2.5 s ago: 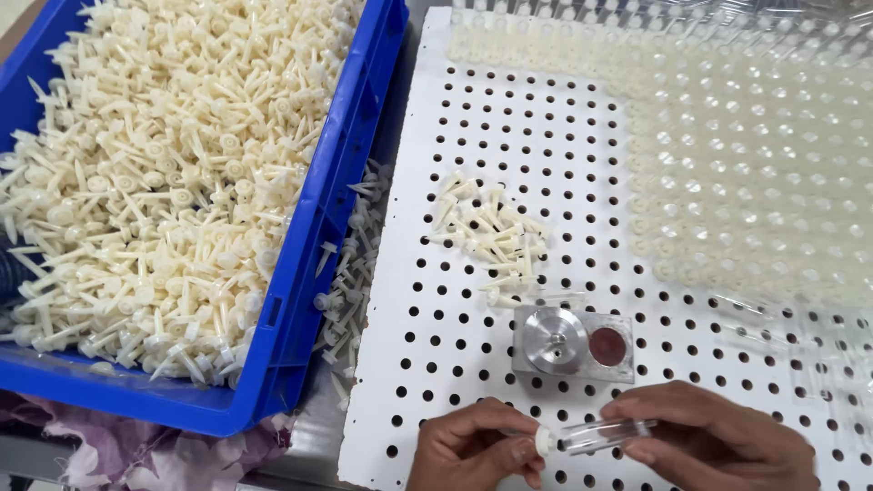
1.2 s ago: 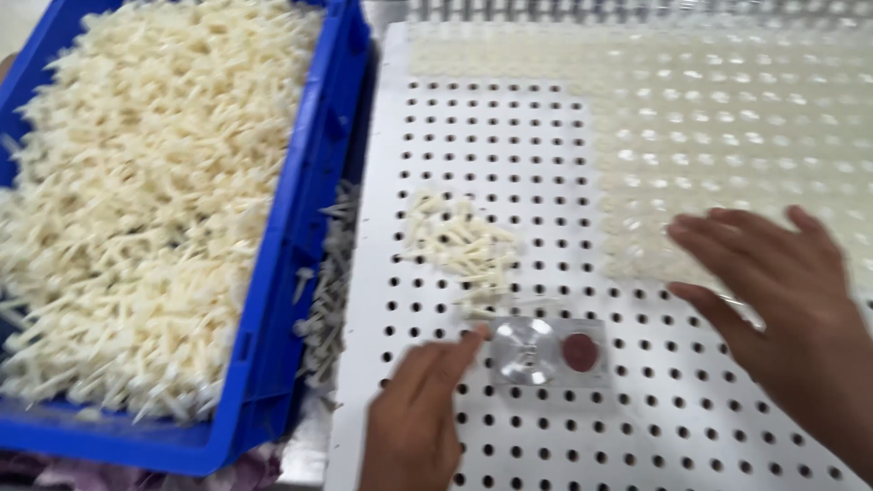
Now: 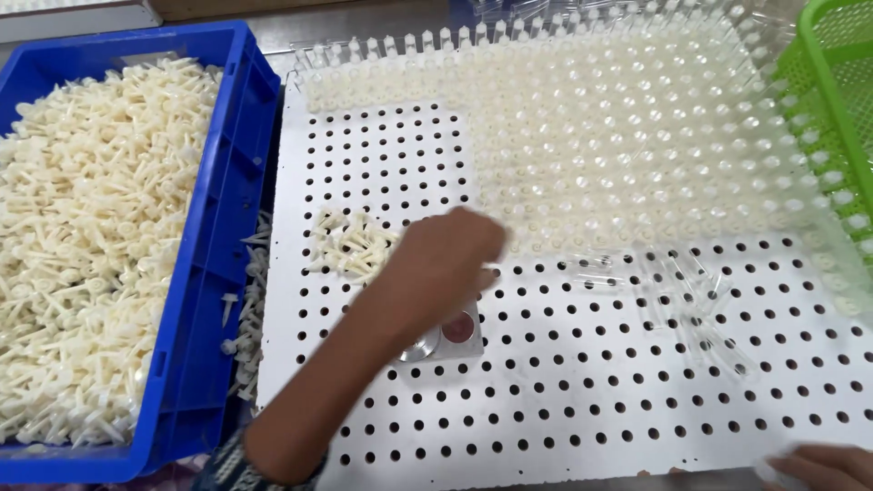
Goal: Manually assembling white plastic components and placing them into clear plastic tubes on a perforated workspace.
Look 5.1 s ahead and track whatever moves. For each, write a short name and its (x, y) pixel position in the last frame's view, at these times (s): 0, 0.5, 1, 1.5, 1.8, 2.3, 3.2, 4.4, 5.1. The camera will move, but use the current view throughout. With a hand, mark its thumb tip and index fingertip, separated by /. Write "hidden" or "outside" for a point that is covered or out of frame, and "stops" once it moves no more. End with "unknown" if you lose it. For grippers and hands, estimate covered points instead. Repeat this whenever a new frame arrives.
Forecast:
clear plastic tube: hidden (585, 357) (524, 344) (491, 340) (525, 353) (494, 407) hidden hidden hidden
white plastic pin: hidden hidden hidden (387, 392) (411, 417) (442, 422) hidden hidden hidden
clear plastic tube: hidden hidden hidden hidden hidden hidden hidden (619, 334) (506, 339)
left hand: (489, 278)/(484, 256) (358, 321)/(376, 298) (361, 379)/(361, 356) (384, 397)/(378, 376) (411, 422)/(410, 406) (433, 430)/(433, 418) (373, 393)/(375, 371) (368, 431)/(366, 400) (386, 407)/(379, 393)

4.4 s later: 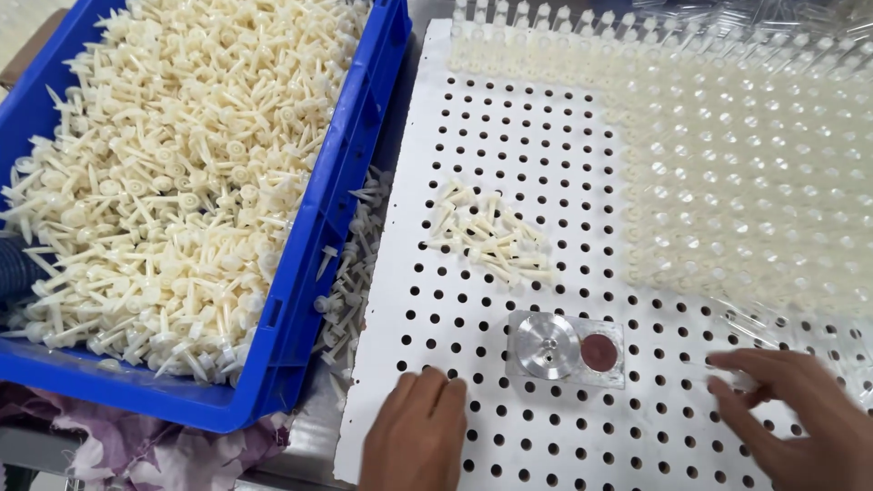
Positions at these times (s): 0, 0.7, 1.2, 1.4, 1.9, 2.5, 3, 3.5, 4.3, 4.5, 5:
clear plastic tube: (730, 381) (624, 359) (617, 417) (576, 433) (572, 423) hidden hidden hidden hidden hidden hidden
white plastic pin: hidden hidden (498, 425) (521, 440) (543, 430) hidden hidden hidden hidden hidden hidden
clear plastic tube: hidden hidden hidden hidden hidden hidden hidden (734, 346) (620, 355) (619, 358) (562, 417)
white plastic pin: hidden hidden hidden hidden hidden hidden hidden hidden hidden (491, 400) (518, 419)
left hand: (455, 416)/(461, 385) (475, 397)/(472, 380) (485, 425)/(490, 414) (505, 435)/(513, 425) (536, 438)/(539, 432) (462, 311)/(468, 278) (486, 294)/(507, 278) (461, 389)/(465, 368) (473, 378)/(469, 369) (484, 398)/(484, 387) (503, 418)/(511, 408)
right hand: (716, 388)/(719, 361) (641, 373)/(634, 345) (643, 412)/(644, 384) (611, 435)/(605, 406) (599, 408)/(597, 408) (650, 121)/(659, 109) (732, 282)/(744, 255) (737, 364)/(754, 349) (633, 376)/(630, 347) (635, 380)/(637, 356) (600, 428)/(593, 397)

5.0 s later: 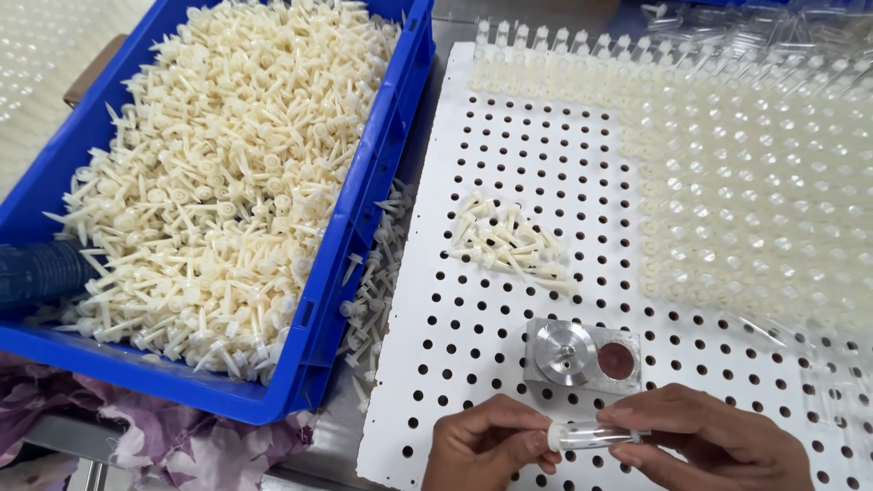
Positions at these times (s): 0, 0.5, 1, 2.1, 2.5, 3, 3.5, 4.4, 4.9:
clear plastic tube: (597, 435) (602, 410) hidden hidden hidden hidden hidden hidden hidden
white plastic pin: (552, 436) (566, 412) hidden hidden hidden hidden hidden hidden hidden
clear plastic tube: hidden hidden hidden (733, 361) (678, 378) (647, 373) (615, 436) hidden hidden
white plastic pin: hidden hidden hidden hidden hidden (503, 389) (567, 440) hidden hidden
left hand: (537, 434)/(545, 425) (553, 423)/(560, 411) (511, 370)/(491, 314) (487, 212)/(488, 203) (482, 383)/(483, 371) (499, 406)/(500, 386) (553, 436)/(561, 427) (508, 381)/(490, 324) (465, 272)/(462, 239)
right hand: (638, 448)/(629, 416) (634, 403)/(633, 398) (672, 150)/(676, 137) (740, 381)/(738, 352) (702, 396)/(697, 368) (662, 393)/(659, 359) (656, 444)/(650, 412) (685, 171)/(691, 157) (800, 332)/(811, 310)

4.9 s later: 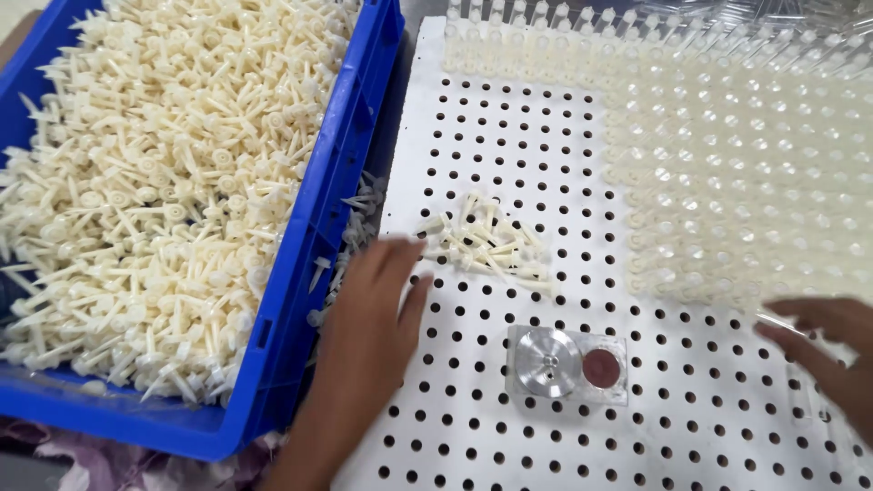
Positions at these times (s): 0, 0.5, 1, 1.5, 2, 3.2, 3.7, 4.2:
clear plastic tube: (780, 322) (742, 359) (668, 391) (624, 386) (592, 457) hidden hidden hidden
left hand: (427, 285)/(422, 250) (430, 226)/(426, 228) (442, 452)/(452, 424) (445, 465)/(457, 431) (506, 464)/(514, 454) (446, 325)/(438, 278) (429, 260)/(428, 249) (447, 431)/(462, 398)
right hand: (768, 324)/(777, 301) (747, 377)/(763, 344) (683, 404)/(681, 374) (641, 402)/(637, 367) (625, 467)/(617, 433) (673, 194)/(674, 173) (789, 326)/(818, 319) (739, 405)/(746, 371)

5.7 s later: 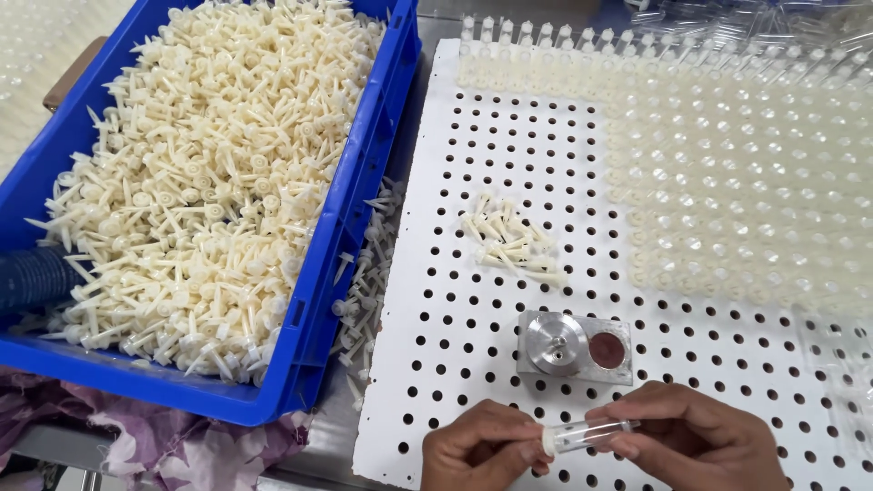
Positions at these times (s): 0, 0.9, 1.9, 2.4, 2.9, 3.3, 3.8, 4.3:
clear plastic tube: hidden hidden (750, 358) (664, 373) (633, 358) (615, 409) (581, 426) hidden
white plastic pin: hidden hidden (462, 321) (495, 376) (499, 377) (527, 423) (548, 426) hidden
left hand: (534, 441)/(538, 430) (494, 365)/(491, 324) (443, 331)/(451, 305) (488, 382)/(487, 364) (492, 383)/(491, 365) (514, 424)/(519, 415) (542, 437)/(545, 428) (462, 270)/(471, 243)
right hand: (627, 435)/(623, 411) (677, 220)/(678, 199) (743, 367)/(763, 337) (684, 381)/(680, 359) (651, 373)/(650, 350) (642, 409)/(638, 388) (610, 412)/(607, 407) (676, 246)/(673, 225)

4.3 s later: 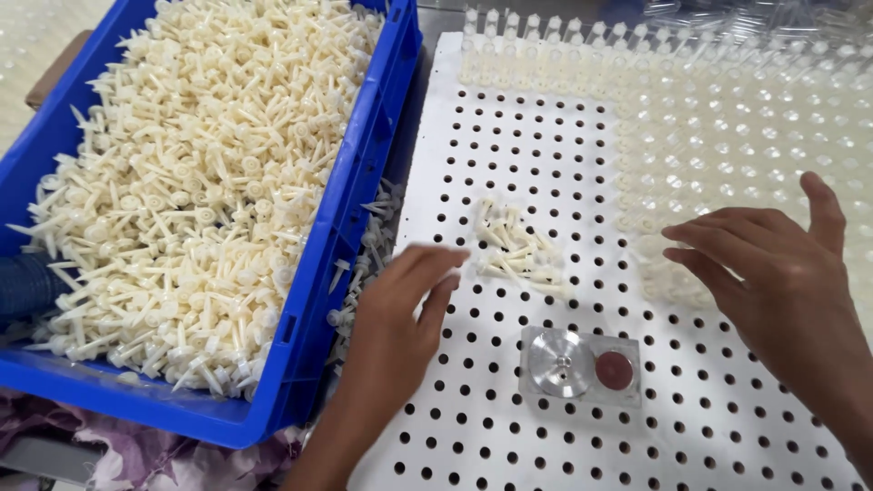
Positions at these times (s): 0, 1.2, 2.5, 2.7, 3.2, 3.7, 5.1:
clear plastic tube: hidden hidden (634, 366) (638, 369) (596, 448) (589, 439) hidden
white plastic pin: hidden (582, 443) (499, 419) (514, 443) (549, 459) (562, 448) hidden
left hand: (457, 286)/(467, 257) (553, 441)/(567, 426) (495, 432)/(488, 413) (516, 451)/(516, 430) (537, 460)/(543, 447) (552, 458)/(552, 443) (484, 292)/(488, 279)
right hand: (681, 260)/(679, 238) (636, 462)/(641, 445) (645, 390)/(641, 354) (648, 391)/(649, 355) (626, 452)/(624, 428) (620, 424)/(616, 428) outside

